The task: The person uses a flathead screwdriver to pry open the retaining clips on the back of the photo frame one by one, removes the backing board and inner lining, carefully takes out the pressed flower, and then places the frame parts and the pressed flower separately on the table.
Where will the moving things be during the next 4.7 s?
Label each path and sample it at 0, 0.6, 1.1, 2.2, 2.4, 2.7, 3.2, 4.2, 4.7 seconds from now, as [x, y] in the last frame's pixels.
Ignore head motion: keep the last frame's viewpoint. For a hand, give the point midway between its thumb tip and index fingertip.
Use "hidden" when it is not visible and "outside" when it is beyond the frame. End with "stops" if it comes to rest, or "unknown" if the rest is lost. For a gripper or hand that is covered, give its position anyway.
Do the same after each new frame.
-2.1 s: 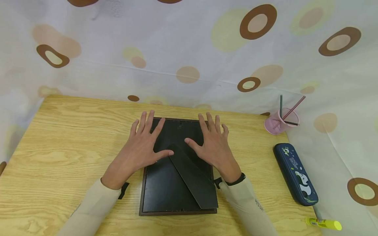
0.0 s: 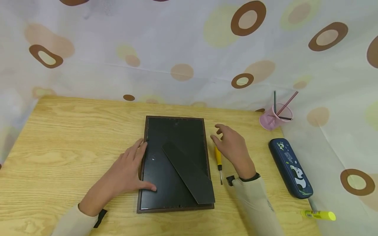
yellow-handled flathead screwdriver: [220, 164] [220, 164] [220, 164] [221, 164] [221, 157] [223, 143] [203, 130] [186, 131] [185, 131]
left hand: [158, 162] [156, 185] unknown
right hand: [216, 131] [220, 139] [220, 146] [225, 150] [229, 146] [234, 137] [215, 135] [197, 139] [195, 138]

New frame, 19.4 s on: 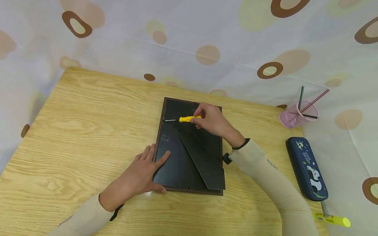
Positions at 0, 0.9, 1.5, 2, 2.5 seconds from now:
yellow-handled flathead screwdriver: [182, 119] [181, 118] [179, 115] [174, 111] [168, 111]
right hand: [197, 119] [195, 118] [191, 113] [182, 107] [173, 105]

